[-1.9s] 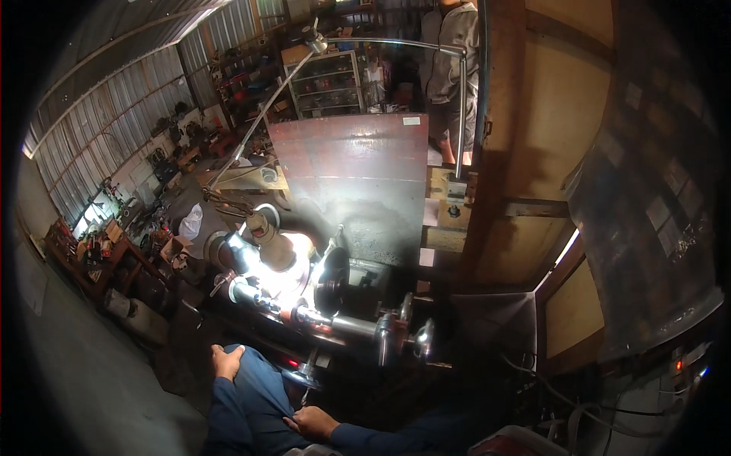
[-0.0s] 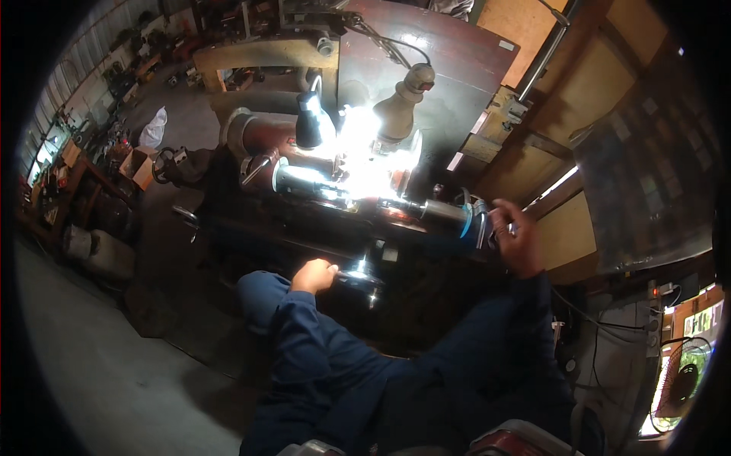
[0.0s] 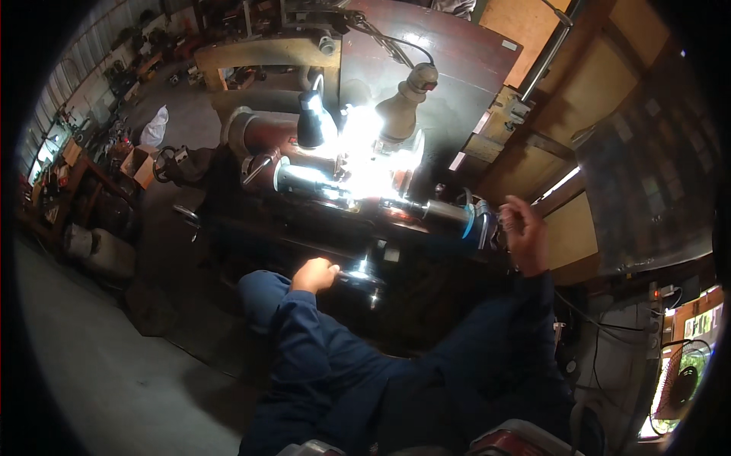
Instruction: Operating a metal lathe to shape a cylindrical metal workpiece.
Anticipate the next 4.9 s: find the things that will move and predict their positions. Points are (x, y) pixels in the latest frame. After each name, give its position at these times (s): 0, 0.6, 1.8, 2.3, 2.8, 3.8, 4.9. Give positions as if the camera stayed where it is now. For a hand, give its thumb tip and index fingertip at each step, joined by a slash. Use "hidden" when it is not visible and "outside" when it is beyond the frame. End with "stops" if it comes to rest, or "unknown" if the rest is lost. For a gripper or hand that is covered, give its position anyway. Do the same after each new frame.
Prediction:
gray cloth rag: hidden hidden hidden (608, 252) (434, 295) (441, 268) hidden
swinging lathe carriage with metal shaft: (377, 203) (355, 208) (331, 218) (350, 231) (355, 235) stops
left hand: (336, 269)/(329, 268) (265, 160)/(256, 154) (228, 172)/(227, 167) (245, 197)/(242, 194) (414, 284)/(414, 290) (437, 276)/(439, 261) (407, 190)/(414, 186)
right hand: (507, 211)/(511, 199) (495, 297)/(526, 280) (577, 419)/(578, 431) (608, 264)/(624, 250) (451, 288)/(445, 263) (465, 266)/(462, 247) (434, 156)/(421, 166)

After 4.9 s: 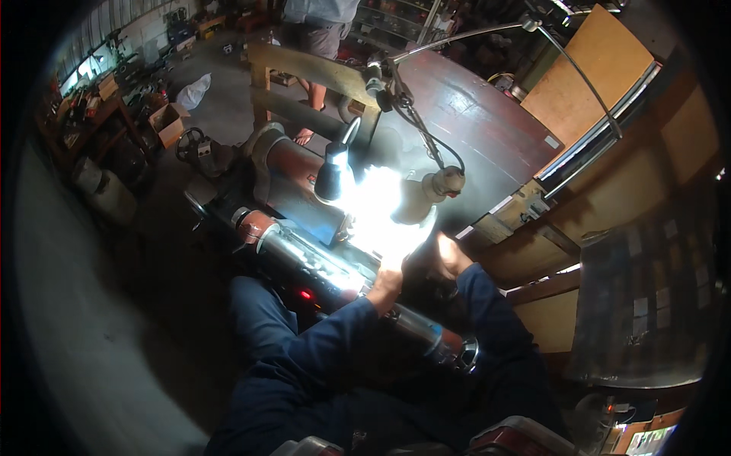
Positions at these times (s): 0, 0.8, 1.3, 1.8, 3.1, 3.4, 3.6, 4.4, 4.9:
left hand: (401, 255)/(410, 251) (388, 279)/(396, 264) (384, 269)/(392, 264) (388, 264)/(399, 264) (395, 274)/(398, 263) (389, 282)/(396, 266) (394, 281)/(399, 267) (389, 256)/(404, 254) (391, 267)/(397, 263)
right hand: (437, 228)/(422, 234) (435, 228)/(409, 239) (432, 229)/(412, 237) (434, 230)/(408, 239) (422, 245)/(411, 242) (429, 236)/(409, 239) (420, 246)/(415, 238) (430, 228)/(405, 239) (430, 234)/(413, 235)

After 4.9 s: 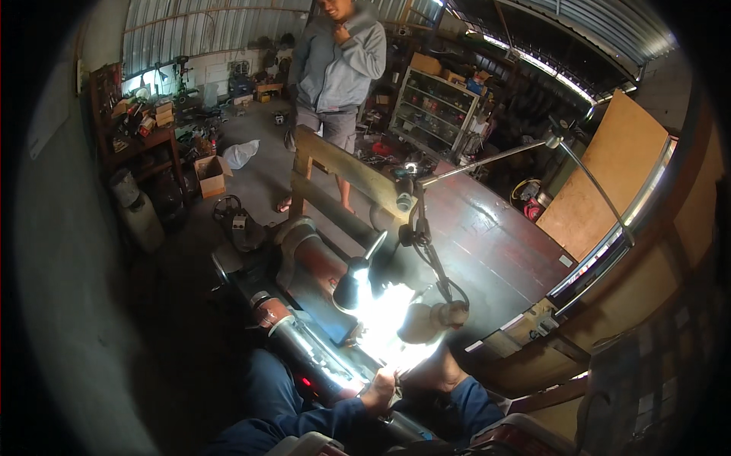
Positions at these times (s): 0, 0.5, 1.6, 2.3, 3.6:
gray cloth rag: (396, 391) (397, 393) (390, 396) (391, 399) (474, 442)
left hand: (399, 371)/(406, 369) (404, 377)/(409, 370) (391, 382)/(396, 377) (389, 371)/(397, 373) (431, 441)/(432, 431)
right hand: (443, 347)/(427, 345) (447, 343)/(422, 349) (446, 344)/(421, 355) (428, 356)/(428, 347) (476, 432)/(477, 423)

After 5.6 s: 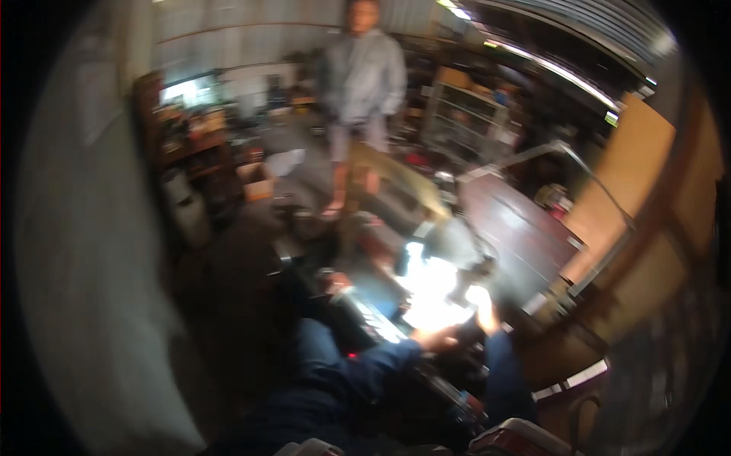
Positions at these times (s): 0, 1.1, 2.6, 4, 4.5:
swinging lathe carriage with metal shaft: (391, 337) (390, 353) (387, 350) (401, 356) (409, 341)
left hand: (454, 341)/(457, 329) (409, 412)/(421, 381) (428, 392)/(422, 366) (328, 286)/(329, 286) (347, 268)/(349, 261)
right hand: (478, 294)/(471, 289) outside (486, 416)/(497, 406) (481, 418)/(498, 408) (502, 395)/(511, 388)

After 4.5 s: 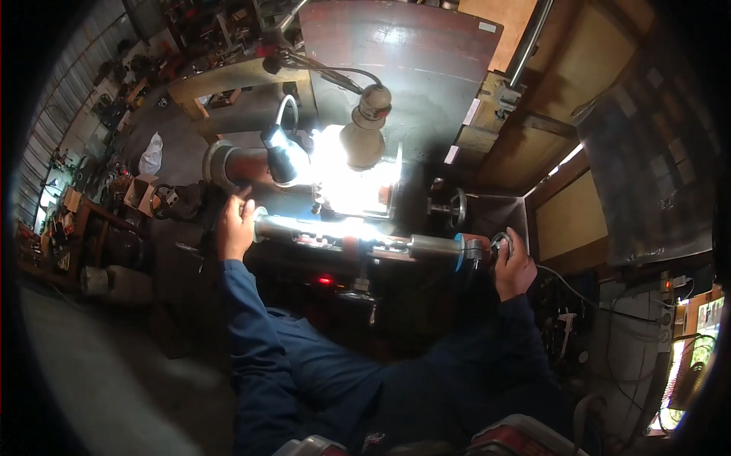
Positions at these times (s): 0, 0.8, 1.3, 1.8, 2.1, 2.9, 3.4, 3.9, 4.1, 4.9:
left hand: (250, 202)/(248, 192) (262, 180)/(253, 173) (265, 178)/(257, 174) (262, 180)/(254, 183) (260, 181)/(252, 183) (245, 341)/(241, 341) (304, 336)/(301, 329) (301, 350)/(301, 350) (265, 368)/(266, 367) (230, 325)/(230, 315)
right hand: (506, 241)/(511, 228) (517, 228)/(518, 215) (489, 196)/(480, 204) (478, 193)/(472, 196) (482, 205)/(478, 212) (524, 230)/(520, 214) (538, 214)/(545, 203) (533, 220)/(540, 210) (524, 219)/(530, 208) (503, 224)/(510, 209)

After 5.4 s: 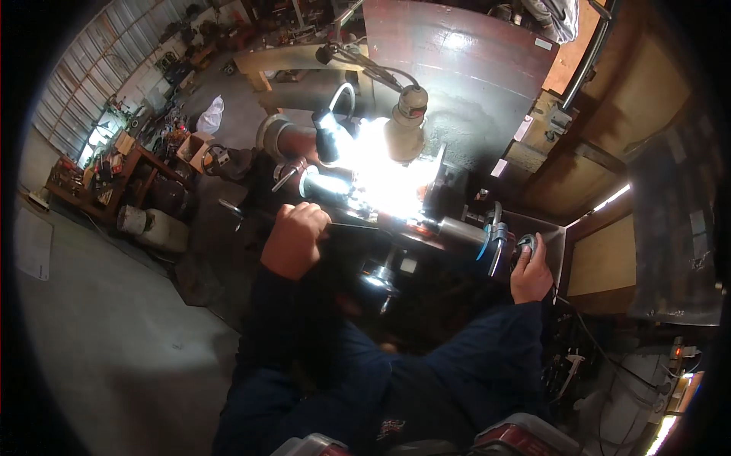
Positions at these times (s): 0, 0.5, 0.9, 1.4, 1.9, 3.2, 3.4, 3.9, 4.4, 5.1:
flat rectangular metal plate: (352, 226) (372, 214) (363, 232) (343, 236) (362, 235) stops
left hand: (321, 232)/(325, 224) (344, 216)/(348, 209) (340, 228)/(345, 226) (329, 217)/(321, 208) (356, 181)/(353, 175) (351, 172)/(351, 168) (346, 173)/(347, 167) (357, 289)/(358, 294) (414, 318)/(406, 314) (384, 304)/(380, 304)

